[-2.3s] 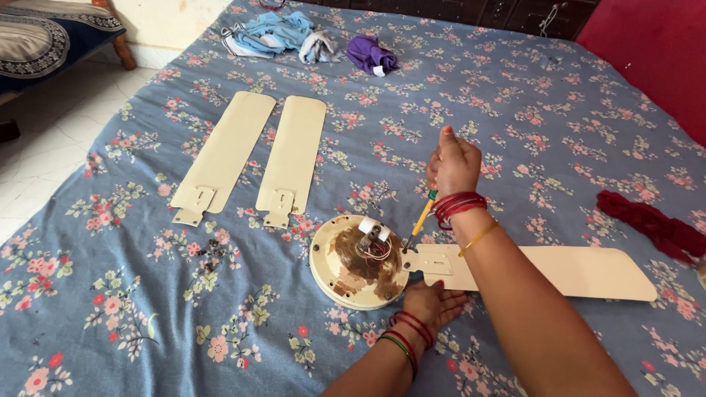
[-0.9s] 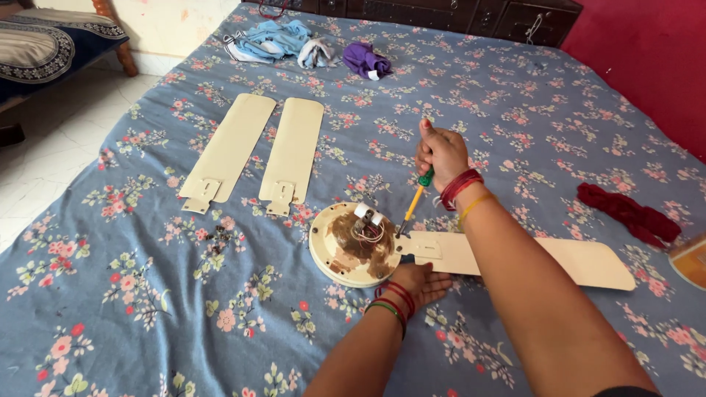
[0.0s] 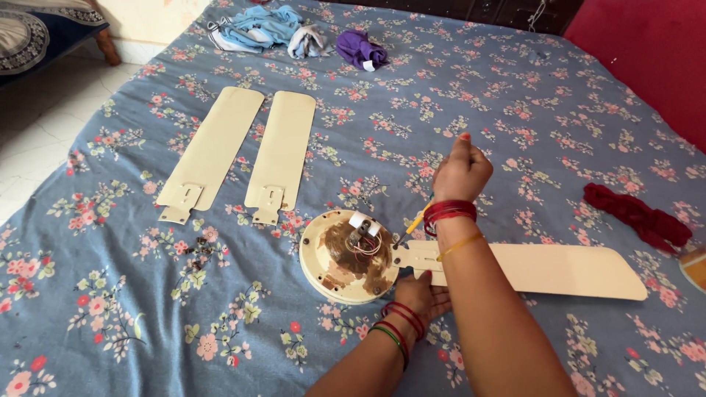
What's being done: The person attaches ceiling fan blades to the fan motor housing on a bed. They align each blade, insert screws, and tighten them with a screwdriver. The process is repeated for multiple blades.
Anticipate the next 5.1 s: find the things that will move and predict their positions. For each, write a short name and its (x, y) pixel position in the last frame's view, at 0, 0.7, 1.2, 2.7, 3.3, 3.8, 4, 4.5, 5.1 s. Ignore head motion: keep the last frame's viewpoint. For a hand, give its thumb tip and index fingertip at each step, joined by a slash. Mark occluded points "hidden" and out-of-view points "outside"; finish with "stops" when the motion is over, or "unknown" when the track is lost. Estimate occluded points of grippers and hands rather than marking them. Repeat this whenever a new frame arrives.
green-handled yellow screwdriver: (419, 217) (425, 232) (439, 219) (421, 213) (433, 218) (434, 208) (435, 211) stops
left hand: (426, 270)/(442, 275) (408, 266)/(402, 264) (325, 252)/(300, 237) stops
right hand: (466, 133)/(455, 166) (473, 155)/(462, 188) (474, 121)/(467, 156) (436, 161)/(429, 151) (432, 188)/(451, 174) (446, 182)/(446, 171) (440, 187)/(462, 186) (450, 188)/(447, 173) (445, 186)/(449, 143)

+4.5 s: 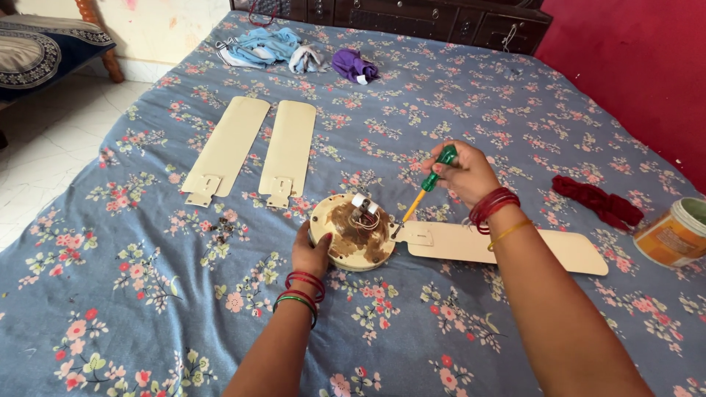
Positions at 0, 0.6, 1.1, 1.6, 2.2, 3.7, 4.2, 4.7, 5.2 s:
green-handled yellow screwdriver: (425, 189) (425, 189) (421, 185) (414, 181) (416, 187) (431, 189) (428, 172) (422, 183) (428, 180)
round cream fan motor housing: (353, 232) (354, 234) (355, 232) (351, 229) (354, 231) (359, 245) (351, 227) (355, 240) (355, 240)
left hand: (329, 235)/(310, 221) (329, 237)/(308, 222) (332, 239)/(311, 223) (320, 235)/(303, 222) (331, 239)/(302, 213) (331, 246)/(310, 210) (331, 225)/(300, 199) (373, 205)/(353, 175) (422, 193)/(422, 190)
right hand: (437, 167)/(434, 156) (432, 165)/(434, 129) (421, 158)/(439, 161) (426, 153)/(417, 130) (414, 154)/(423, 150) (427, 161)/(444, 159) (434, 154)/(433, 150) (410, 162)/(436, 172) (418, 165)/(427, 150)

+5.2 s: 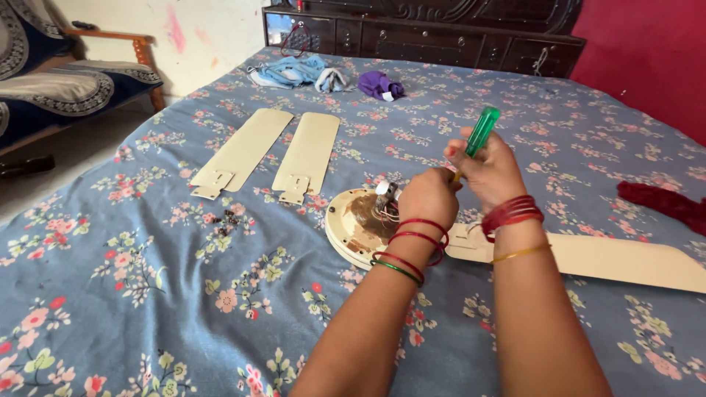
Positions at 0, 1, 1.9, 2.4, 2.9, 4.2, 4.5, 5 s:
green-handled yellow screwdriver: (462, 168) (460, 174) (457, 173) (456, 175) (455, 190) (446, 191) (444, 197) (458, 185)
left hand: (455, 185)/(454, 183) (457, 195)/(447, 191) (453, 193)/(453, 193) (377, 163)/(355, 151) (348, 189)/(348, 190) (342, 202)/(341, 193) stops
right hand: (450, 144)/(460, 130) (458, 164)/(466, 157) (480, 71)/(479, 114) (485, 65)/(481, 108) (520, 73)/(498, 115) (498, 83)/(478, 122) (504, 86)/(480, 125) (516, 92)/(494, 124)

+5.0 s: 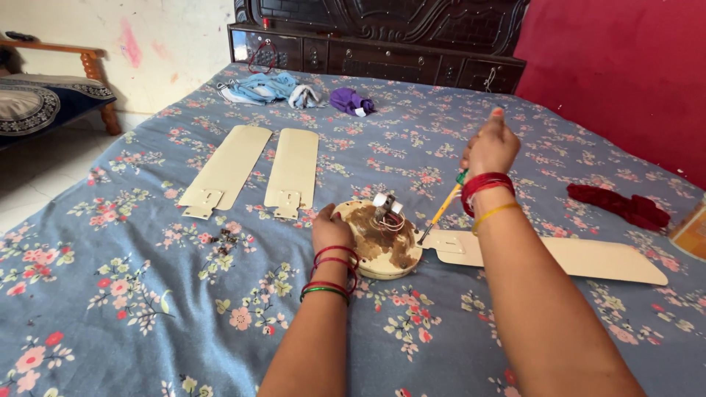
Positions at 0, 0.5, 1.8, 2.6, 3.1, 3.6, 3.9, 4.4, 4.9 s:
green-handled yellow screwdriver: (453, 193) (459, 197) (443, 204) (439, 209) (459, 209) (449, 191) (450, 193) (444, 201) (456, 204)
round cream fan motor housing: (377, 239) (378, 242) (377, 240) (371, 246) stops
right hand: (502, 108)/(485, 137) (509, 116)/(492, 144) (489, 111)/(470, 139) (489, 114)/(471, 142) (497, 135)/(489, 162) (463, 114)/(467, 138) (453, 171)/(463, 163) (462, 178)/(473, 179) (479, 176)/(485, 187)

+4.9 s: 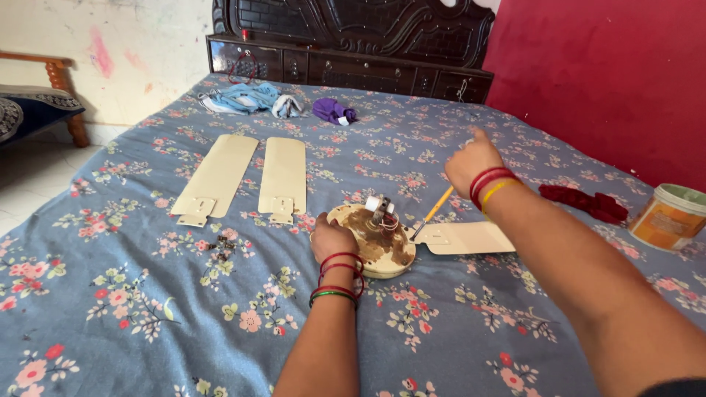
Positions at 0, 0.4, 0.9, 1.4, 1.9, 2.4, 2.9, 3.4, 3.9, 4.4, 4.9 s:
green-handled yellow screwdriver: (445, 197) (500, 237) (513, 280) stops
round cream fan motor housing: (370, 240) (368, 239) (368, 239) (365, 240) (373, 236) (375, 236) (377, 238) (389, 233) stops
cream fan blade: (494, 236) (494, 236) (494, 236) (511, 217) (526, 184) (497, 188) (389, 168) stops
cream fan blade: (284, 175) (284, 175) (284, 175) (284, 175) (284, 175) (284, 175) (284, 175) (284, 175) (284, 175) (285, 174) (345, 110)
left hand: (333, 224)/(325, 215) (330, 224)/(319, 219) (326, 225)/(318, 217) (327, 230)/(322, 229) (333, 233)/(326, 226) (341, 235)/(327, 230) (349, 229)/(328, 215) (385, 239)/(343, 233) (299, 219)/(246, 214) (278, 203)/(273, 208) (326, 169)/(325, 163)
right hand: (462, 171)/(468, 181) (519, 236)/(526, 234) (431, 263)/(433, 274) (461, 226)/(462, 224) (467, 214)/(467, 209) (453, 219)/(453, 208) (411, 248)/(414, 257) (425, 224)/(426, 217) (409, 218)/(415, 204) (411, 216)/(410, 211) (424, 194)/(425, 188)

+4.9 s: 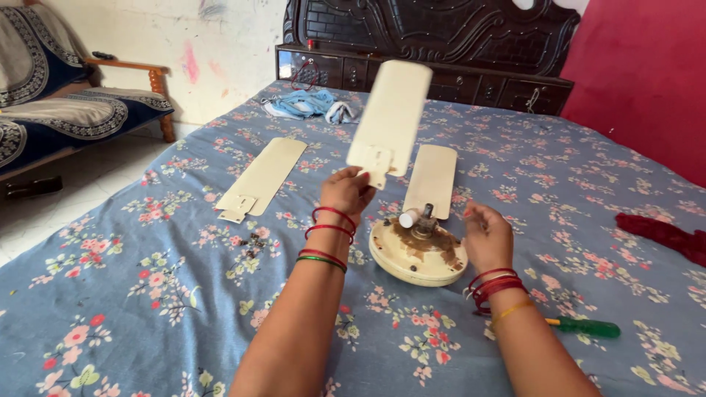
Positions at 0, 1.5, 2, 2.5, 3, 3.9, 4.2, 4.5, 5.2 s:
cream fan blade: (390, 118) (559, 241) stops
small metal screw: hidden hidden (471, 238) (421, 244) (351, 253) (375, 254) (427, 237) (463, 249) hidden
left hand: (364, 176)/(364, 170) (378, 224)/(378, 229) (376, 239)/(373, 243) (386, 245)/(379, 244) (269, 233)/(266, 221) (288, 226)/(287, 220) (409, 217)/(413, 216) (441, 246)/(449, 246) (449, 264)/(454, 262)
right hand: (465, 211)/(467, 204) (452, 260)/(451, 255) (464, 236)/(467, 225) (460, 233)/(461, 221) (349, 261)/(346, 253) (373, 261)/(371, 250) (450, 237)/(441, 227) (484, 255)/(470, 243) (471, 268)/(464, 260)

